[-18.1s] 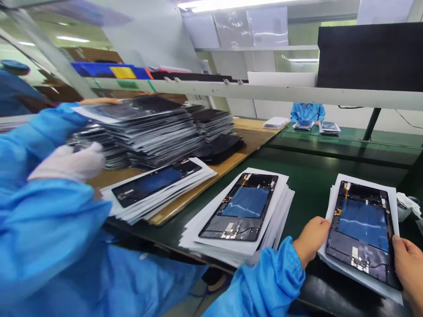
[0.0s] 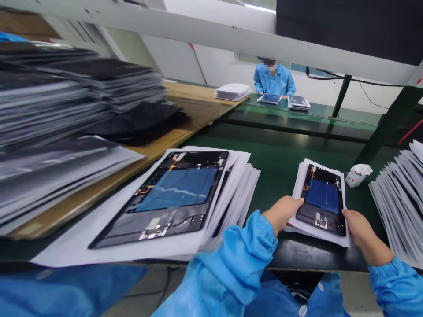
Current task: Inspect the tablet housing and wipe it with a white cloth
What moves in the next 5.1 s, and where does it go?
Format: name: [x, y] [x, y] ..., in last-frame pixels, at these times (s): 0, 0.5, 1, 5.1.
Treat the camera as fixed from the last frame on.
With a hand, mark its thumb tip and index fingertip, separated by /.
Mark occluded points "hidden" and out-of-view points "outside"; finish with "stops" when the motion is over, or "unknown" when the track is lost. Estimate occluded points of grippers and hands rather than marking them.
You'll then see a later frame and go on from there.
black tablet housing with blue film: [323, 198] [324, 200] [319, 188] [316, 200]

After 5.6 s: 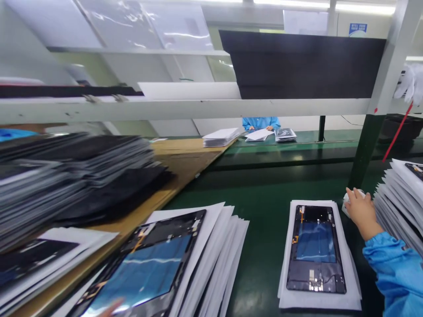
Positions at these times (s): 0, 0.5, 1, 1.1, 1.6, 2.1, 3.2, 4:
white wiping cloth: [352, 197] [336, 221] [306, 312] [302, 313] [301, 310] outside [318, 311] [323, 270]
right hand: [349, 202]/[348, 190] [344, 211]/[339, 207] [314, 273]/[310, 283] [314, 269]/[306, 283] [315, 286]/[321, 268] outside/[320, 272] [322, 300]/[317, 292] [323, 265]/[308, 266]

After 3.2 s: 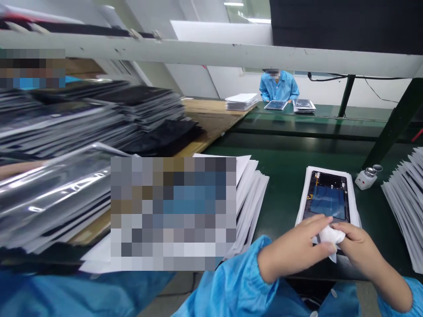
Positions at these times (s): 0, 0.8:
white wiping cloth: [331, 238] [336, 215]
left hand: [332, 249]/[332, 217] [333, 210]/[327, 207]
right hand: [331, 235]/[326, 230] [336, 212]/[319, 213]

